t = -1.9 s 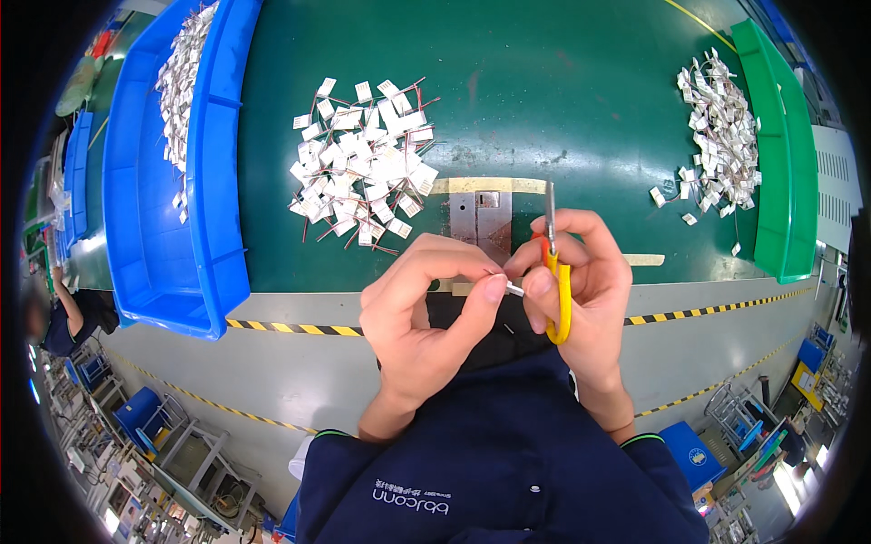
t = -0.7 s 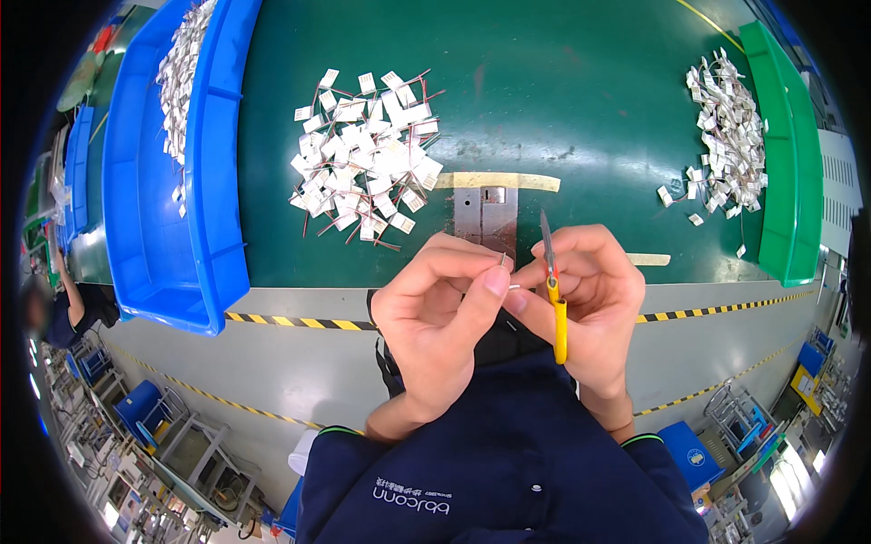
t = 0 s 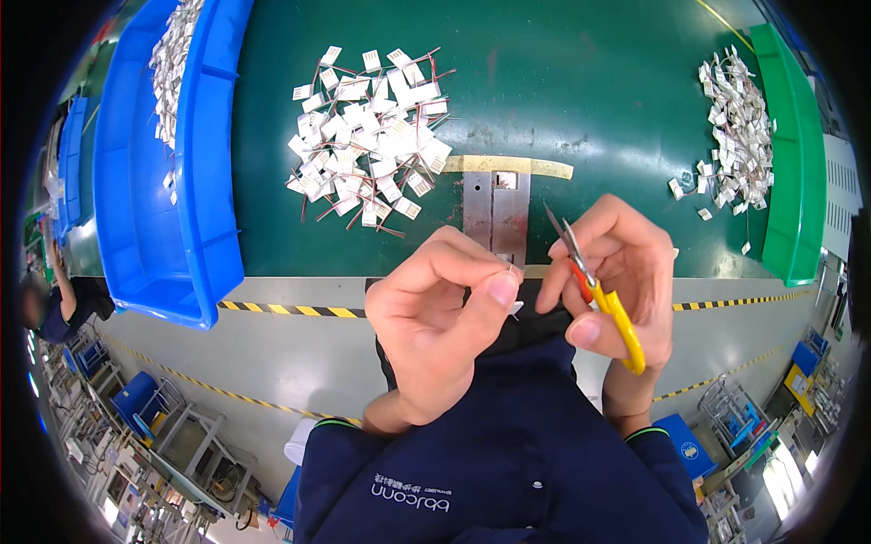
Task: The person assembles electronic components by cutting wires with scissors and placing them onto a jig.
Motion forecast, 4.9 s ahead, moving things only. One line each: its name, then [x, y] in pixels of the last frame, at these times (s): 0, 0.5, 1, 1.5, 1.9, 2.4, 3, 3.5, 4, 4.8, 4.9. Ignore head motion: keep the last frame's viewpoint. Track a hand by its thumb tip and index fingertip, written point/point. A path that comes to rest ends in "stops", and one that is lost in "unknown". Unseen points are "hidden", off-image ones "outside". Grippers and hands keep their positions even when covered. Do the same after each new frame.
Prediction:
yellow and orange scissors: [595, 290] [593, 312] [588, 312] [629, 270] [568, 274] [581, 277] [558, 262] [684, 200] [723, 233] [578, 239] [586, 235]
white USB connector with wires: [514, 305] [514, 316] [511, 320] [510, 318] [523, 286] [528, 279] [469, 265] hidden hidden hidden hidden
white USB connector with wires: [676, 188] [676, 188] [676, 188] [676, 188] [676, 188] [676, 188] [676, 188] [662, 192] [647, 196] [465, 222] [469, 222]
white USB connector with wires: hidden hidden hidden hidden hidden hidden [707, 182] [706, 199] [705, 216] [541, 262] [548, 256]
left hand: [506, 283]/[501, 280] [513, 300]/[503, 296] [512, 300]/[497, 301] [510, 295]/[498, 291] [511, 283]/[510, 265] [517, 280]/[512, 269] [442, 259]/[439, 252] [313, 226]/[338, 264] [471, 292]/[444, 296] [574, 377]/[577, 367] outside
right hand: [562, 319]/[571, 249] [577, 319]/[563, 296] [579, 322]/[563, 296] [587, 289]/[590, 246] [524, 307]/[535, 240] [536, 295]/[557, 236] [533, 288]/[553, 221] [676, 200]/[694, 173] [699, 227]/[726, 196] [547, 259]/[562, 196] [556, 252]/[573, 187]

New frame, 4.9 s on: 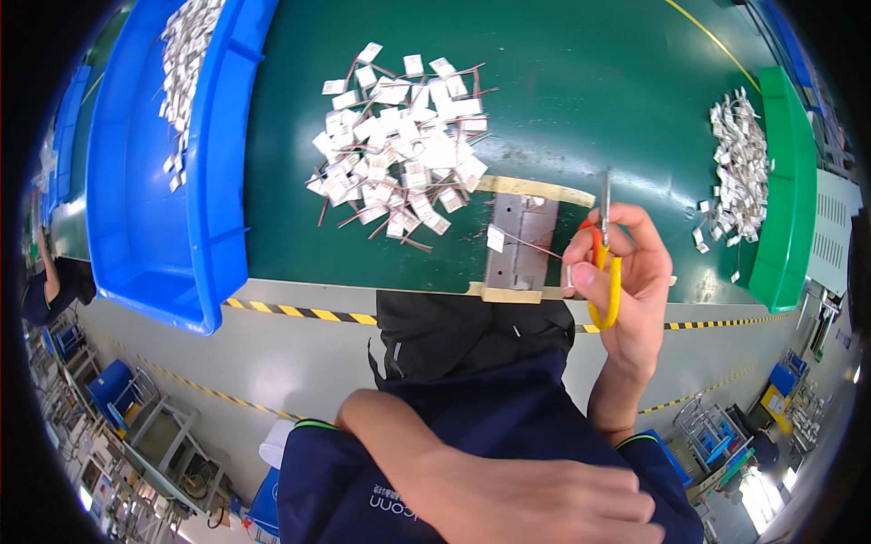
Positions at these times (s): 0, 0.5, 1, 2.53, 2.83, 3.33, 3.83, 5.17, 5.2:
yellow and orange scissors: [603, 258] [593, 254] [572, 218] hidden [560, 188] [553, 187] [559, 190] [600, 266] [595, 266]
white USB connector with wires: [495, 238] [493, 270] hidden [514, 243] [515, 244] [515, 250] [516, 256] hidden hidden
white USB connector with wires: [569, 276] [564, 266] [551, 236] [531, 202] [527, 203] [525, 201] [527, 204] stops
left hand: outside [575, 515]/[636, 496] [523, 267]/[527, 244] [509, 269]/[507, 257] [509, 271]/[509, 258] [510, 242]/[507, 241] [514, 273]/[500, 278] stops
right hand: [574, 272]/[594, 213] [580, 263]/[597, 210] [569, 229]/[581, 174] unknown

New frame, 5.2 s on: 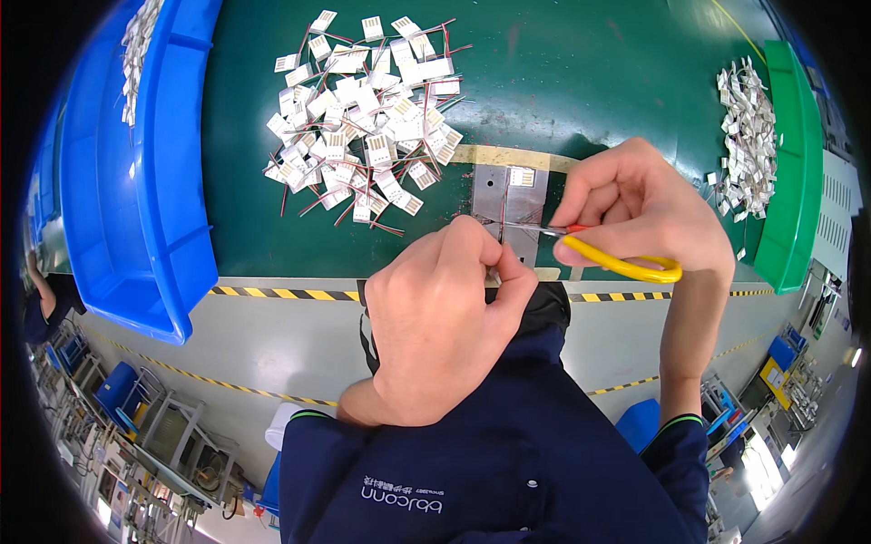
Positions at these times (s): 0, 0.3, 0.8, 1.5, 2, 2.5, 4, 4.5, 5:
yellow and orange scissors: [593, 248] [587, 248] [589, 247] [579, 247] [598, 250] [585, 271] [603, 322] stops
white USB connector with wires: hidden hidden [500, 245] [514, 249] [538, 250] [533, 262] [520, 291] stops
left hand: [501, 260]/[484, 263] [500, 260]/[485, 266] [509, 276]/[492, 285] [517, 268]/[505, 254] [521, 271]/[516, 245] [513, 259]/[512, 244] [527, 307]/[505, 307] stops
right hand: [571, 245]/[569, 231] [572, 248]/[564, 236] [575, 247]/[570, 238] [537, 279]/[550, 207] [551, 273]/[574, 202] [528, 284]/[567, 216] [591, 332]/[570, 302] [597, 329]/[576, 299] [591, 331]/[574, 293]

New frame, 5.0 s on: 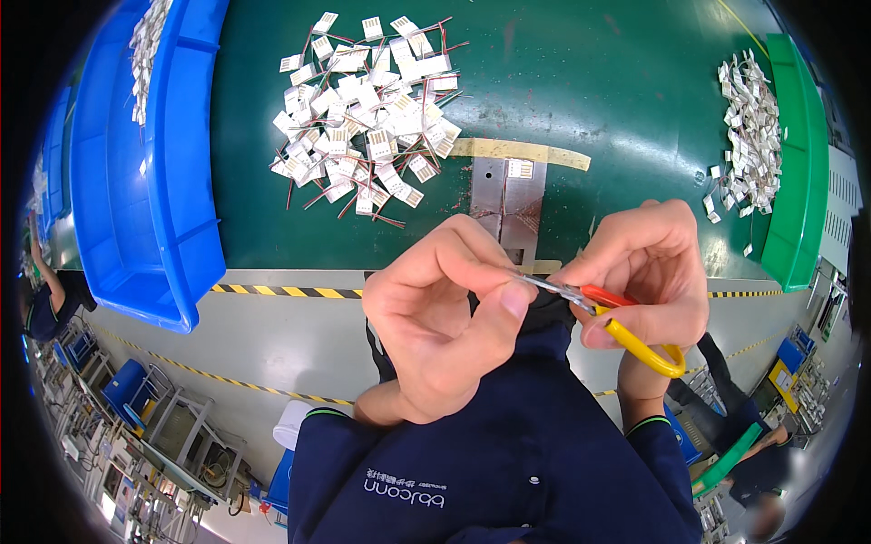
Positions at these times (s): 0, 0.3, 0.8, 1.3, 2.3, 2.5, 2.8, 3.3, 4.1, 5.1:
yellow and orange scissors: [604, 310] [604, 310] [643, 285] [631, 241] [614, 207] [593, 220] [592, 218] [594, 242] [578, 275] [599, 308]
white USB connector with wires: [521, 277] [520, 278] [518, 297] [427, 185] stops
white USB connector with wires: [520, 169] [520, 169] [520, 169] [520, 169] [567, 216] [558, 258] [541, 251] [538, 246] [546, 288] hidden
left hand: [525, 291]/[502, 294] [525, 294]/[506, 294] [517, 282]/[498, 280] [478, 200]/[445, 141] [468, 255]/[467, 239] [510, 263]/[516, 236] [530, 270]/[517, 250] [515, 250]/[513, 229] [521, 263]/[516, 257] unknown
right hand: [592, 324]/[574, 285] [592, 325]/[574, 286] [628, 302]/[617, 254] [612, 241]/[603, 214] [576, 211]/[584, 167] [570, 240]/[559, 196] [558, 227]/[562, 182] [538, 262]/[569, 189] [540, 299]/[563, 226] [590, 317]/[570, 282]

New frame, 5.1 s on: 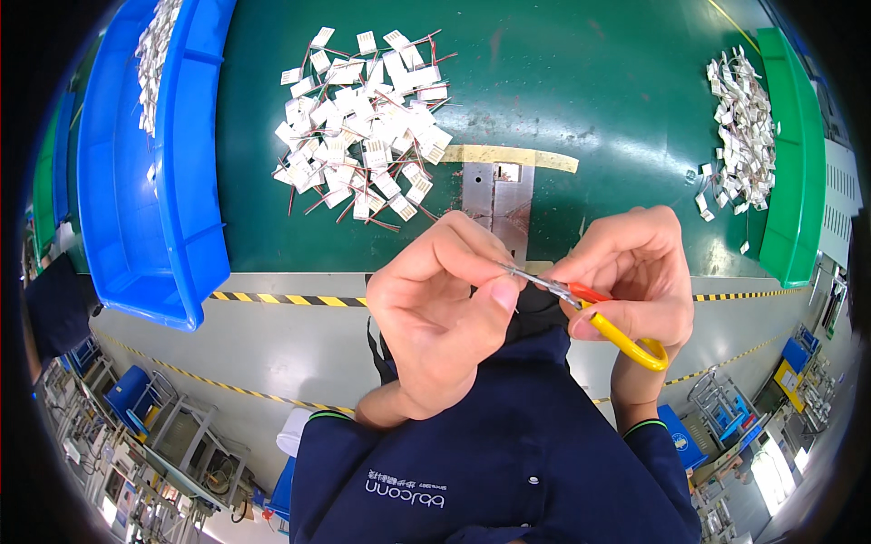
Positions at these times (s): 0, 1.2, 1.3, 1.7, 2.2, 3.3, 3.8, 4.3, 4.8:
yellow and orange scissors: [588, 305] [585, 265] [584, 263] [595, 247] [596, 250] [607, 246] [604, 250] [589, 275] [597, 271]
white USB connector with wires: [418, 192] [418, 192] [418, 192] [418, 192] [418, 192] [418, 192] [416, 204] [529, 274] [543, 286]
right hand: [580, 314]/[557, 279] [549, 294]/[563, 215] [542, 291]/[557, 216] [557, 274]/[568, 210] [557, 271]/[571, 208] [578, 243]/[592, 203] [574, 249]/[589, 207] [547, 292]/[572, 225] [559, 293]/[581, 221]

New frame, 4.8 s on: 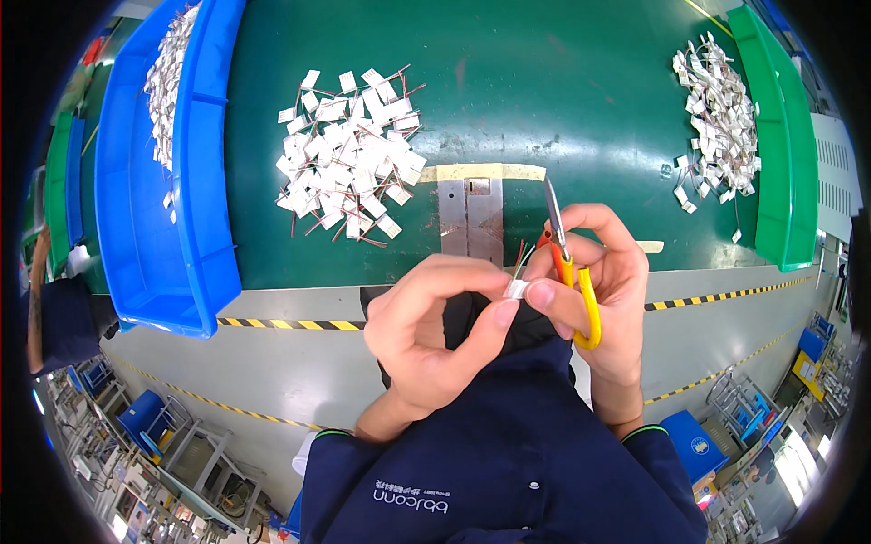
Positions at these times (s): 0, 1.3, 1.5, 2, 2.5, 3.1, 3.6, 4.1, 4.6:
yellow and orange scissors: [568, 269] [558, 295] [559, 294] [577, 282] [563, 291] [573, 295] [575, 310] [578, 324] [576, 323]
white USB connector with wires: [516, 287] [520, 285] [522, 286] [532, 276] [525, 289] [511, 313] [504, 328] [503, 337] [503, 337]
left hand: [505, 300]/[495, 279] [505, 272]/[499, 261] [505, 274]/[499, 264] [516, 284]/[516, 265] [508, 284]/[504, 271] [501, 296]/[496, 292] [498, 309]/[490, 308] [500, 319]/[491, 318] [501, 321]/[489, 317]
right hand: [533, 293]/[549, 224] [521, 303]/[565, 228] [520, 305]/[565, 226] [532, 286]/[572, 215] [521, 301]/[557, 224] [537, 332]/[547, 253] [550, 345]/[544, 292] [572, 326]/[554, 312] [571, 330]/[555, 312]

